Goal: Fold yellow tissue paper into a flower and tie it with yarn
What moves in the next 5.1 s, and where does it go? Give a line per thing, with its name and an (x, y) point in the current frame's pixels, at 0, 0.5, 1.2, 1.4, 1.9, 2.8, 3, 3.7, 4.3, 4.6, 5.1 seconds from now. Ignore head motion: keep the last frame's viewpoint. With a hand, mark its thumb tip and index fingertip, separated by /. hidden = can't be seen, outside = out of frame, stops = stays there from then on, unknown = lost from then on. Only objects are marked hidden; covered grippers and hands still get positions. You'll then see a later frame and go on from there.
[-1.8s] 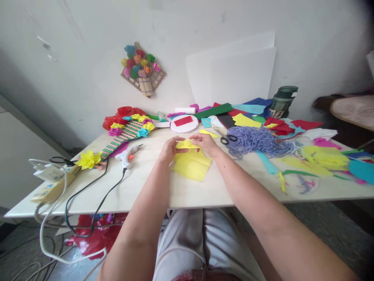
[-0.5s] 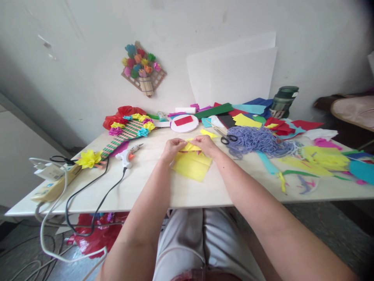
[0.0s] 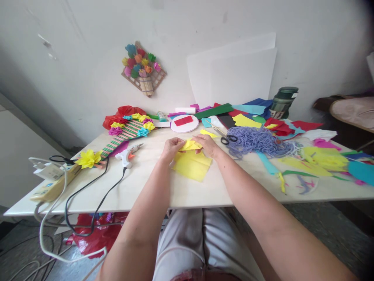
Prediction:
right hand: (192, 137)/(192, 143) (190, 142)/(193, 144) (189, 142)/(192, 145) (189, 142)/(191, 145) (190, 142)/(192, 145) (188, 144)/(192, 146) (189, 144)/(191, 146) (189, 144)/(191, 145) stops

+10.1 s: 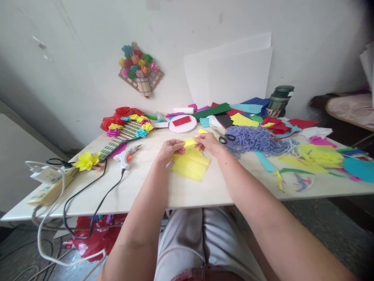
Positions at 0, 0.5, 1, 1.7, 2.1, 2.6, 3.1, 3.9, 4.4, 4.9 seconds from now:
left hand: (184, 144)/(183, 144) (185, 144)/(184, 144) (179, 142)/(179, 139) (176, 140)/(179, 140) (183, 143)/(179, 147) (183, 137)/(184, 141) (191, 135)/(189, 139) (184, 136)/(186, 139) (187, 136)/(189, 139) (186, 135)/(185, 139)
right hand: (192, 138)/(197, 143) (189, 144)/(193, 146) (192, 141)/(194, 144) (189, 142)/(194, 145) (188, 144)/(193, 146) (189, 139)/(191, 142) (190, 135)/(191, 140) (187, 142)/(191, 147) stops

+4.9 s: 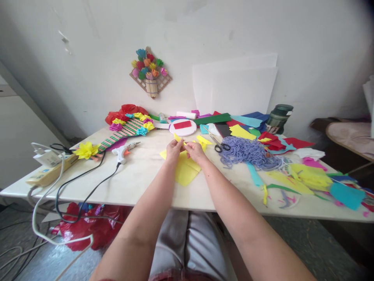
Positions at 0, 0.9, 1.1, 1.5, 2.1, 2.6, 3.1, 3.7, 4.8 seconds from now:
left hand: (184, 139)/(183, 142) (185, 141)/(185, 143) (186, 141)/(187, 144) (185, 140)/(185, 142) (185, 140)/(183, 145) (185, 141)/(184, 146) (181, 138)/(182, 139) (179, 137)/(179, 140) (175, 137)/(176, 140)
right hand: (184, 146)/(186, 152) (185, 145)/(187, 151) (184, 145)/(185, 151) (184, 146)/(186, 151) (185, 145)/(186, 150) (185, 146)/(186, 150) (186, 145)/(187, 150) (187, 145)/(187, 149) (187, 146)/(186, 144)

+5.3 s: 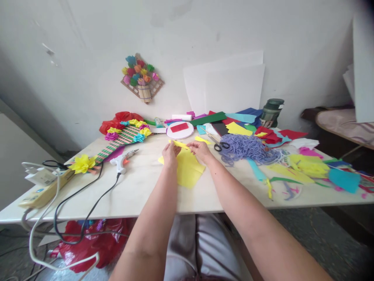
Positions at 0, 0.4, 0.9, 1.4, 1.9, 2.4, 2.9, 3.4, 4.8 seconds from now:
pleated yellow tissue strip: (181, 145) (193, 145) (192, 141) stops
yellow tissue sheet: (189, 169) (189, 169) (189, 169) (188, 168) (187, 152) (195, 145) (191, 148) (188, 150) (186, 147)
left hand: (174, 140)/(175, 142) (167, 139)/(171, 141) (162, 141)/(169, 141) (162, 141)/(170, 142) (177, 140)/(179, 145) (177, 138)/(179, 142) (183, 141)/(182, 138) (184, 144)/(180, 146) (177, 142)/(175, 145)
right hand: (191, 148)/(187, 147) (196, 144)/(194, 138) (188, 153)/(190, 154) (186, 158)/(188, 158) (195, 141)/(196, 143) (200, 136)/(201, 138) (195, 139)/(196, 141) stops

